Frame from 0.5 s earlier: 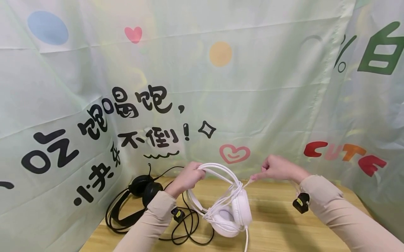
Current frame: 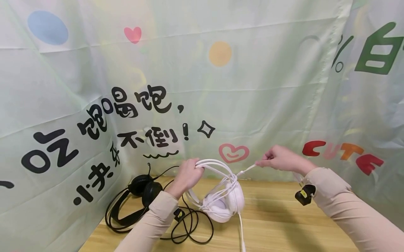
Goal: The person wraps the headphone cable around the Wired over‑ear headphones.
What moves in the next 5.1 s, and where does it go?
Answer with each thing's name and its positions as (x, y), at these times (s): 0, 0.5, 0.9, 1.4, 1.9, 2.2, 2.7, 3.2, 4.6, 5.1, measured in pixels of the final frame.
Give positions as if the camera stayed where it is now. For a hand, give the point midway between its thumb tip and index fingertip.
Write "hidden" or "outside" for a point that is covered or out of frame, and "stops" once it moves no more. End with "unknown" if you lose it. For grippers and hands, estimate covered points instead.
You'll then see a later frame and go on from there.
white wired over-ear headphones: (220, 193) (218, 187) (220, 187) (223, 188) (220, 179) (221, 177) (225, 171) (226, 172) (227, 169) (227, 169)
left hand: (204, 171) (201, 169) (203, 170) (206, 170) (201, 164) (200, 162) (202, 162) (208, 165) stops
right hand: (267, 167) (261, 161) (257, 158) (257, 151) (247, 161) (242, 169) (237, 172) (239, 180) (231, 178) (231, 178)

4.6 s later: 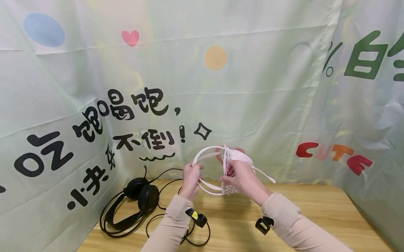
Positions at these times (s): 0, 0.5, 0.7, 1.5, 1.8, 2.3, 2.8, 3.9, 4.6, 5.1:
white wired over-ear headphones: (223, 170) (224, 170) (224, 170) (225, 170) (227, 170) (228, 169) (239, 176) (275, 199) (292, 203) (297, 205)
left hand: (205, 168) (205, 167) (205, 167) (206, 168) (208, 168) (211, 169) (221, 174) (257, 196) (276, 201) (277, 206)
right hand: (228, 179) (228, 179) (228, 180) (232, 184) (230, 185) (234, 183) (249, 193) (277, 209) (287, 208) (288, 210)

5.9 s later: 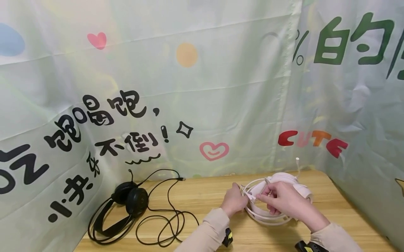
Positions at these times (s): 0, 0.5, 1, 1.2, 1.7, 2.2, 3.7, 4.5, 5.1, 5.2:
left hand: (248, 193) (257, 179) (279, 179) (284, 181) (277, 182) (257, 181) (188, 180) (144, 193) (104, 213) (102, 216)
right hand: (265, 202) (277, 203) (280, 210) (280, 213) (274, 212) (263, 208) (219, 202) (175, 196) (139, 205) (135, 209)

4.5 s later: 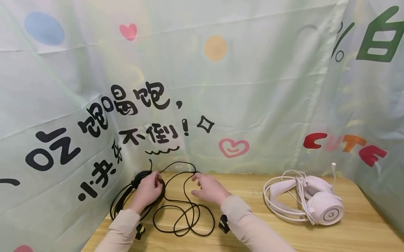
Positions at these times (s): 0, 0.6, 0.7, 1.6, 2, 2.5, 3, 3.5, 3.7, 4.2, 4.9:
black wired over-ear headphones: (137, 196) (138, 196) (138, 197) (141, 196) (142, 196) (150, 195) (163, 194) (170, 195) (177, 196) (195, 194) (206, 192)
left hand: (163, 183) (126, 199) (123, 202) (123, 212) (126, 213) (135, 212) (146, 206) (153, 204) (158, 203) (175, 196) (188, 195)
right hand: (193, 189) (159, 195) (154, 198) (150, 206) (152, 205) (159, 204) (172, 205) (178, 206) (183, 208) (199, 212) (209, 211)

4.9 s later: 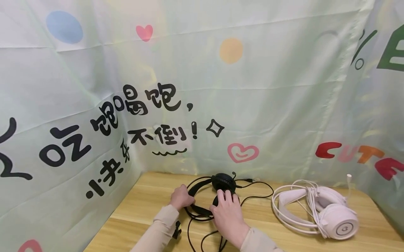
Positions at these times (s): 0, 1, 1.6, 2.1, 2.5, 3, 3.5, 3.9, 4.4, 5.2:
black wired over-ear headphones: (212, 197) (213, 196) (210, 194) (208, 190) (203, 189) (198, 190) (197, 191) (198, 193) (201, 195) (198, 196)
left hand: (194, 198) (198, 192) (197, 188) (191, 182) (184, 180) (180, 177) stops
right hand: (216, 217) (216, 219) (218, 225) (248, 208) (250, 200) (255, 199) (255, 194) (256, 191) (257, 183) (263, 181)

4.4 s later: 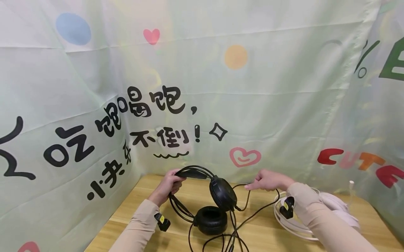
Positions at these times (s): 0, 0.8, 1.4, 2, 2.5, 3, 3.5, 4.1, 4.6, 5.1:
black wired over-ear headphones: (204, 199) (200, 199) (208, 204) (213, 207) (214, 200) (212, 188) (205, 176) (201, 169) (201, 164) (201, 162)
left hand: (187, 180) (185, 179) (197, 183) (210, 186) (207, 183) (197, 173) (187, 165) (185, 161) (183, 158) (182, 158)
right hand: (260, 188) (266, 186) (244, 175) (233, 171) (226, 166) (219, 161) (214, 161) (209, 173) (213, 178) (211, 184)

